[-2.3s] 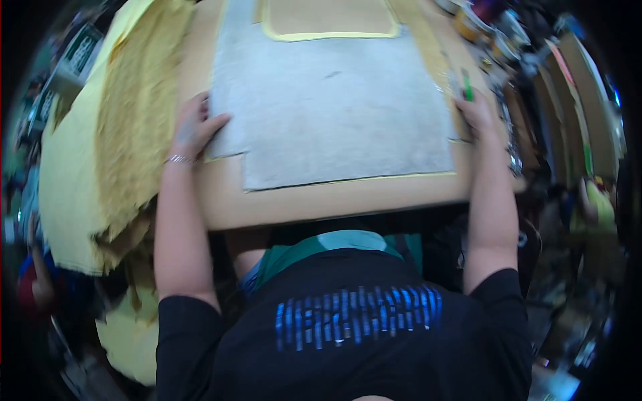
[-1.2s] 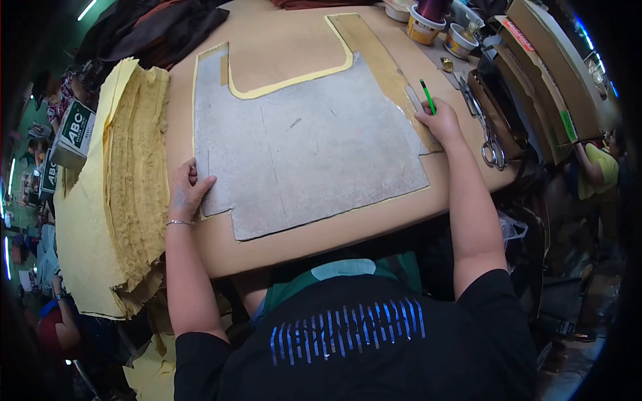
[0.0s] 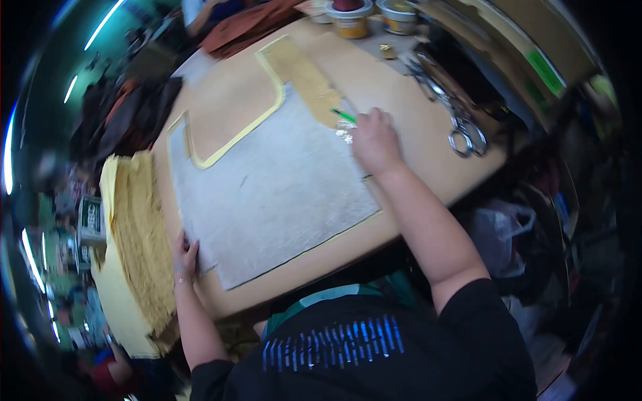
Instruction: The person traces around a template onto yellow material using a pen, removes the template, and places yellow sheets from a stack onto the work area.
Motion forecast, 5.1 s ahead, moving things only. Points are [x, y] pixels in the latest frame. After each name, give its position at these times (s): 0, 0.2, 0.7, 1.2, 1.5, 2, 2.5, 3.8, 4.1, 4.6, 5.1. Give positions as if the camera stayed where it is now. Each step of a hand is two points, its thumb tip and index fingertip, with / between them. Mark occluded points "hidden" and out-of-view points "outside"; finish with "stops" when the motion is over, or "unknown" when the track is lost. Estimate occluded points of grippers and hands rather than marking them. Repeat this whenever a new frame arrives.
gray U-shaped template with tan tape: [263, 190] [249, 196] [237, 207] [231, 213] [232, 214] [201, 238] [201, 238] [236, 203] [236, 202] [234, 202] [230, 201]
green pen: [346, 117] [344, 117] [349, 117] [354, 113] [355, 113] [256, 135] [170, 232] [375, 103] [368, 103] stops
left hand: [196, 243]/[184, 229] [195, 243]/[185, 230] [198, 241]/[182, 228] [196, 257]/[184, 243] [196, 257]/[185, 244] [199, 259]/[197, 252] [223, 218]/[213, 200] [190, 235]/[182, 233] [195, 238]/[189, 234] [191, 237]/[182, 230] [188, 239]/[178, 230]
right hand: [362, 132]/[364, 126] [355, 132]/[359, 126] [353, 129]/[357, 117] [355, 127]/[364, 115] [357, 126]/[365, 114] [243, 127]/[249, 132] [173, 246]/[175, 239] [366, 120]/[376, 113] [357, 123]/[368, 116] stops

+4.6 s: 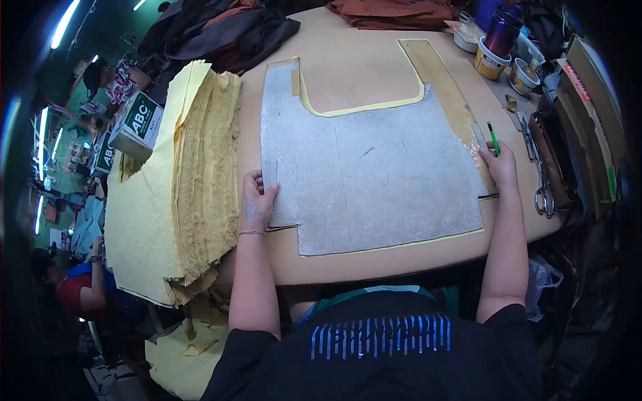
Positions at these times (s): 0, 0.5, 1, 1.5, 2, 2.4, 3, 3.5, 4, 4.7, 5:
gray U-shaped template with tan tape: [369, 168] [368, 165] [366, 166] [360, 169] [357, 172] [357, 173] [361, 170] [358, 172] [362, 171] [370, 169] [363, 171]
left hand: [276, 184]/[265, 173] [275, 185]/[263, 170] [279, 186]/[263, 172] [277, 189]/[262, 173] [273, 197]/[265, 181] [272, 200]/[267, 182] [280, 191]/[264, 177] [281, 189]/[262, 177] stops

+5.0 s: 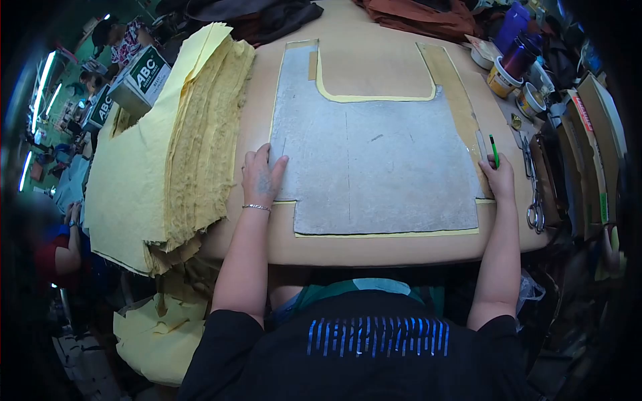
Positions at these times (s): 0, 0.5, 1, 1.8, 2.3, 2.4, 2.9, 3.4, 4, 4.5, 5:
green pen: [496, 152] [495, 152] [497, 152] [497, 153] [497, 153] [497, 153] [497, 152] [497, 153] [496, 154] [524, 152] [372, 220]
left hand: [283, 159]/[266, 146] [285, 159]/[268, 145] [284, 158]/[268, 146] [284, 161]/[268, 149] [284, 161]/[267, 149] [284, 161]/[267, 149] [285, 161]/[268, 150] [284, 160]/[267, 149] [284, 161]/[267, 149] [273, 165]/[256, 142] [330, 199]/[318, 162]
right hand: [480, 162]/[489, 160] [482, 162]/[490, 158] [480, 163]/[489, 160] [481, 165]/[489, 162] [482, 163]/[489, 162] [482, 163]/[490, 161] [482, 162]/[490, 161] [482, 162]/[490, 160] [481, 164]/[489, 160] [508, 153]/[504, 153] [352, 225]/[353, 224]

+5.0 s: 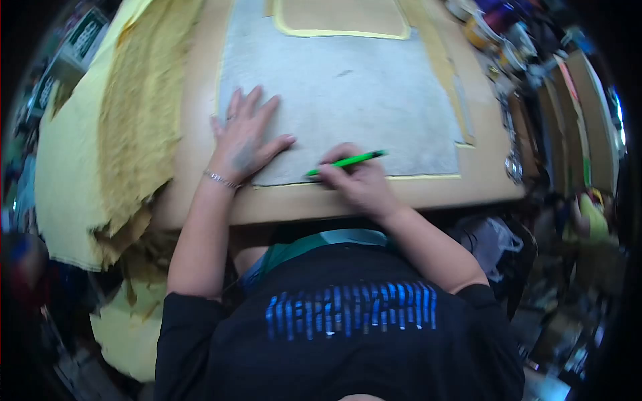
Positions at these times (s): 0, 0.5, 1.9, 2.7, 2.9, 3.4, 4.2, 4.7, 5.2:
green pen: [346, 162] [481, 104] [431, 163] [292, 181] [292, 179] [514, 183] [459, 140] stops
right hand: [323, 169]/[324, 168] [469, 108]/[463, 106] [415, 167]/[419, 165] [271, 188]/[281, 183] [273, 185]/[283, 181] [507, 174]/[506, 172] [454, 140]/[457, 134] stops

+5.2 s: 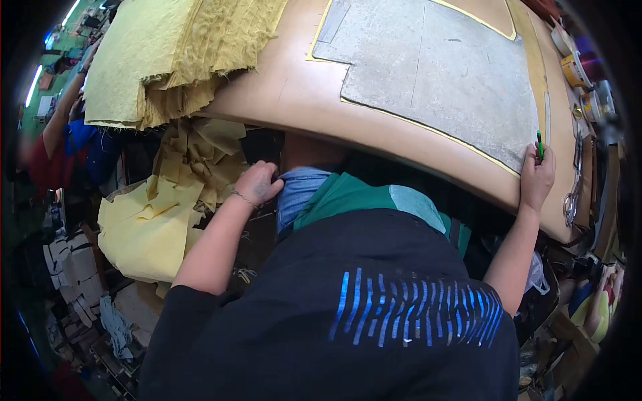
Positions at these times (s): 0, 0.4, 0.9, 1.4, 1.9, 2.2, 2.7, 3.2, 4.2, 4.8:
green pen: [540, 146] [561, 164] [573, 169] [568, 164] [581, 179] [555, 116] [346, 42] [368, 47] [504, 84] [320, 5]
left hand: [282, 184]/[274, 178] [405, 156]/[404, 136] [529, 151]/[537, 131] [527, 156]/[535, 130] [526, 139]/[533, 113] [390, 30]/outside [331, 47]/outside [331, 49]/outside [425, 27]/outside [416, 28]/[402, 1]
right hand: [532, 147]/[537, 146] [558, 155]/[558, 154] [574, 157]/[564, 159] [559, 154]/[558, 156] [576, 167]/[574, 165] [539, 106]/[538, 102] [323, 47]/[330, 45] [345, 54]/[346, 50] [502, 75]/[496, 80] [309, 21]/[320, 15]

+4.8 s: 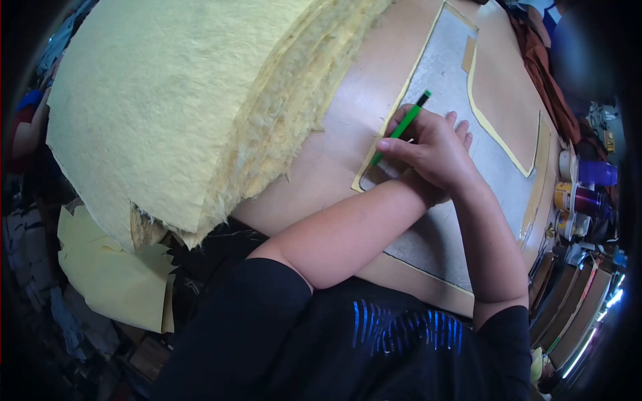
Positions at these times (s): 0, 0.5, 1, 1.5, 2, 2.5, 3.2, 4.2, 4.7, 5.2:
green pen: [400, 128] [394, 118] [455, 17] outside [377, 121] [431, 59] [501, 40] [521, 121] [489, 9] [474, 0]
left hand: [464, 172]/[467, 132] [470, 172]/[468, 129] [472, 178]/[466, 131] [471, 179]/[469, 130] [469, 165]/[464, 127] [469, 176]/[463, 129] [470, 180]/[468, 131] [484, 46]/[474, 30] [478, 42]/[471, 28] [477, 40]/[472, 26]
right hand: [380, 149]/[393, 139] [378, 139]/[389, 129] [444, 17]/[445, 16] outside [361, 144]/[374, 139] [414, 68]/[422, 65] [492, 31]/[489, 34] [518, 109]/[514, 115] [477, 3]/[481, 6] [461, 2]/[467, 3]

